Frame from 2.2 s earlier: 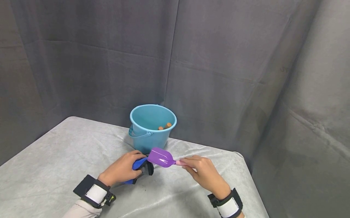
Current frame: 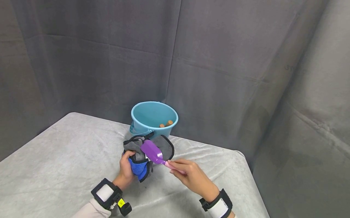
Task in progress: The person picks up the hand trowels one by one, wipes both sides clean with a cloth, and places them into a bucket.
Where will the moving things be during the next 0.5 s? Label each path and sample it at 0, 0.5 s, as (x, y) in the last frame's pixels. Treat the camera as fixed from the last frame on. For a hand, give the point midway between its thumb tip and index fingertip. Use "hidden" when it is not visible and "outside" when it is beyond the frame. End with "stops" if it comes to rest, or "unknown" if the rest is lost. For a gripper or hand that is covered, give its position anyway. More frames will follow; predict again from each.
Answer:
blue and gray cloth: (142, 157) (135, 151)
left hand: (139, 145) (130, 139)

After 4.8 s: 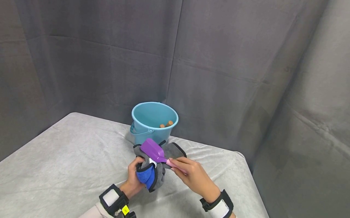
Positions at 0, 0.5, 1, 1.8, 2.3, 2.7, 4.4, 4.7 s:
purple trowel with pink handle: (161, 157) (161, 158) (161, 157) (169, 152) (165, 155) (163, 156) (163, 157) (166, 160)
blue and gray cloth: (151, 165) (147, 161) (138, 153) (143, 155) (151, 164) (151, 164) hidden (134, 147)
left hand: (148, 158) (143, 155) (137, 145) (142, 146) (149, 153) (149, 153) unknown
right hand: (172, 162) (172, 162) (172, 162) (180, 157) (176, 159) (174, 161) (174, 163) (176, 165)

